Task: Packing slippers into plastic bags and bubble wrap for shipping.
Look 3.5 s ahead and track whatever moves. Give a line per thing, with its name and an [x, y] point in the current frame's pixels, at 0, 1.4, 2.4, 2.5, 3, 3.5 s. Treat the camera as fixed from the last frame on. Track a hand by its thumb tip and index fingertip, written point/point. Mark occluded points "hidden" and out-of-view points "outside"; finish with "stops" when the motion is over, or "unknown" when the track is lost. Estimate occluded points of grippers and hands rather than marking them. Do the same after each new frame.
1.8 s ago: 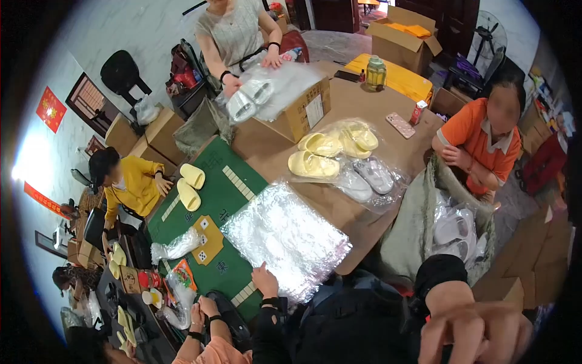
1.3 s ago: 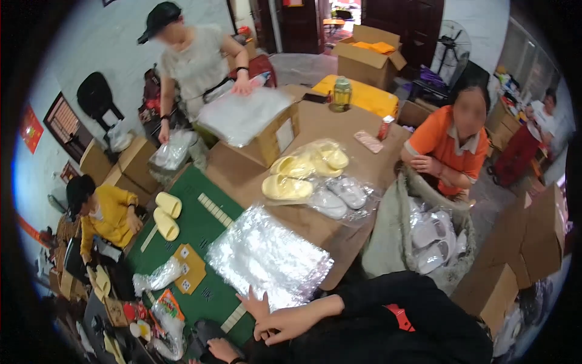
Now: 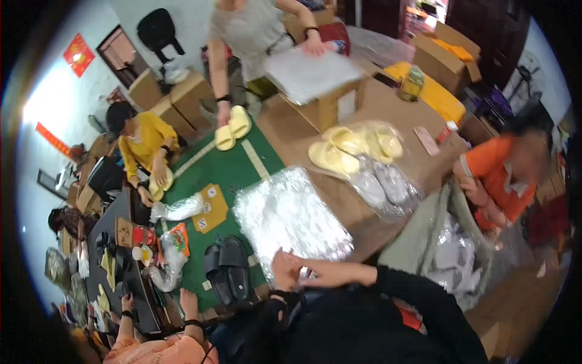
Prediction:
pair of black slippers: [227, 269] [230, 255] [314, 233] [311, 236] [329, 230] [322, 231]
left hand: [297, 261]/[291, 249] [222, 255]/[221, 255] [286, 229]/[280, 227] [291, 233]/[284, 229] [293, 241]/[286, 233] [289, 244]/[272, 225]
right hand: [304, 284]/[292, 267] [296, 279]/[289, 271] [336, 269]/[339, 265] [337, 267]/[340, 264] [287, 218]/[289, 211] [268, 213]/[266, 187]

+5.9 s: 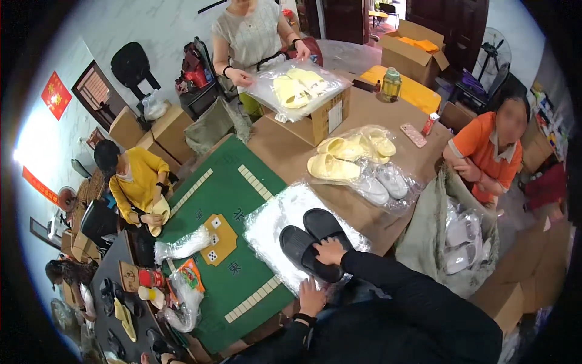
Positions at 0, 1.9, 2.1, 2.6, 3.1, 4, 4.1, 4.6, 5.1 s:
pair of black slippers: [316, 243] [348, 238] [341, 236] [314, 225] [326, 248] [349, 147] [353, 150] stops
clear plastic bag: [300, 235] [319, 229] [316, 228] [313, 229] [326, 241] [351, 149] [355, 152] stops
left hand: [324, 294]/[322, 288] [342, 264]/[344, 254] [346, 268]/[350, 257] [340, 271]/[345, 261] [337, 259]/[340, 248] [312, 278]/[307, 267] [311, 279]/[307, 267] [313, 278]/[308, 265] [316, 287]/[302, 274]
right hand: [316, 258]/[316, 245] [350, 260]/[353, 255] [340, 255]/[343, 250] [320, 246]/[316, 236] [350, 267]/[351, 249] [370, 161]/[370, 160] [372, 166]/[372, 164] [351, 267]/[339, 259] [341, 280]/[329, 269]

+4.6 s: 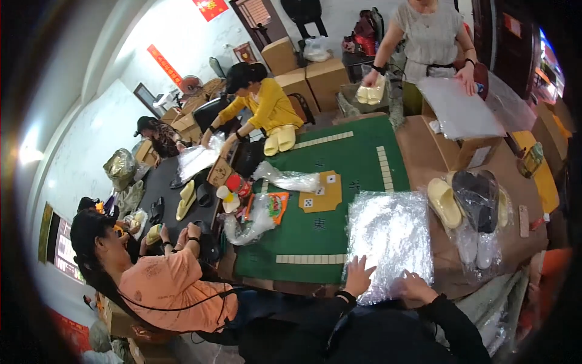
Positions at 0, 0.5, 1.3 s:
left hand: [370, 279]/[376, 265] [365, 288]/[365, 269] [363, 278]/[343, 261]
right hand: [403, 293]/[401, 279] [386, 297]/[386, 281] [417, 267]/[432, 258]

